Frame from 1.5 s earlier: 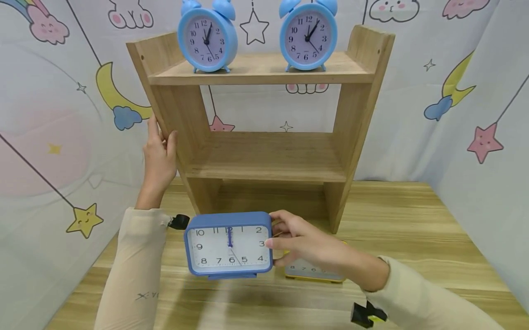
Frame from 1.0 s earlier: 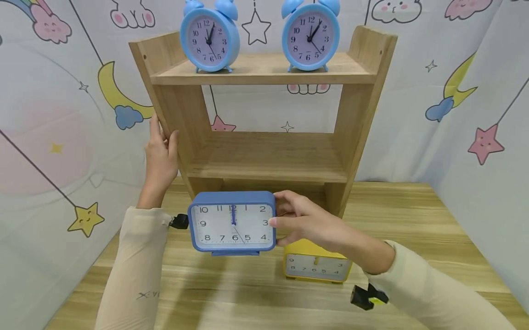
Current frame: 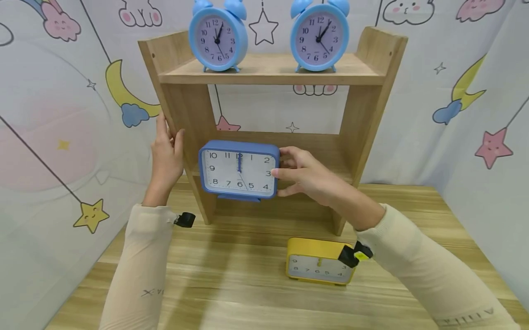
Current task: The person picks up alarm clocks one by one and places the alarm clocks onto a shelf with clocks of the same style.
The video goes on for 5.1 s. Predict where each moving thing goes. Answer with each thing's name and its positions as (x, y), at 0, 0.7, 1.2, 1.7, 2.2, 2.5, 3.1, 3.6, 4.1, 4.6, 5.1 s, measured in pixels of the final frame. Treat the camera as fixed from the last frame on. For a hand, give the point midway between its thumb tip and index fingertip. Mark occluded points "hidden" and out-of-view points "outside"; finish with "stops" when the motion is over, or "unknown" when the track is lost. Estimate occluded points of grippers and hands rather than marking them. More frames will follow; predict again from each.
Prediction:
blue rectangular alarm clock: (239, 171) (237, 156) (237, 151) stops
right hand: (269, 162) (263, 148) (262, 143) (260, 141) (260, 139) (259, 139) (266, 148) (284, 191) (317, 228) (330, 257) (337, 264)

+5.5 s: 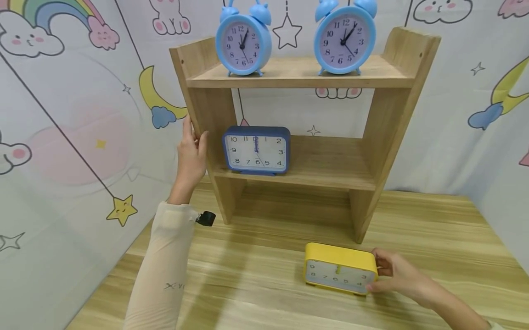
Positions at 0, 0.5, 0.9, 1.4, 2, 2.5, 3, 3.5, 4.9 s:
yellow rectangular alarm clock: (341, 270) (340, 270) (340, 269) (339, 269) (339, 271) (339, 265) (342, 254) (343, 239) (332, 190)
right hand: (357, 272) (357, 272) (357, 270) (356, 269) (357, 269) (359, 264) (363, 256) (364, 241) (355, 190)

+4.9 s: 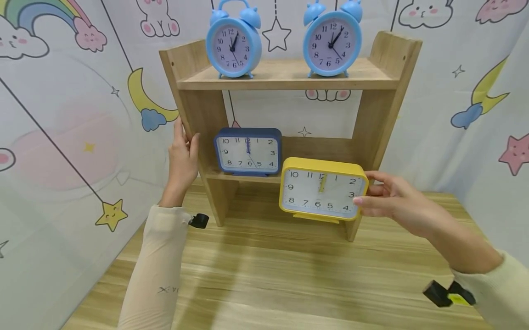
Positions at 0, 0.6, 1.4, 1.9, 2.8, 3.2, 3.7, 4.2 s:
yellow rectangular alarm clock: (323, 190) (324, 171) (322, 161) (319, 158) (318, 155) stops
right hand: (345, 189) (346, 170) (343, 158) (340, 156) (339, 150) (338, 149) (340, 148) (343, 158)

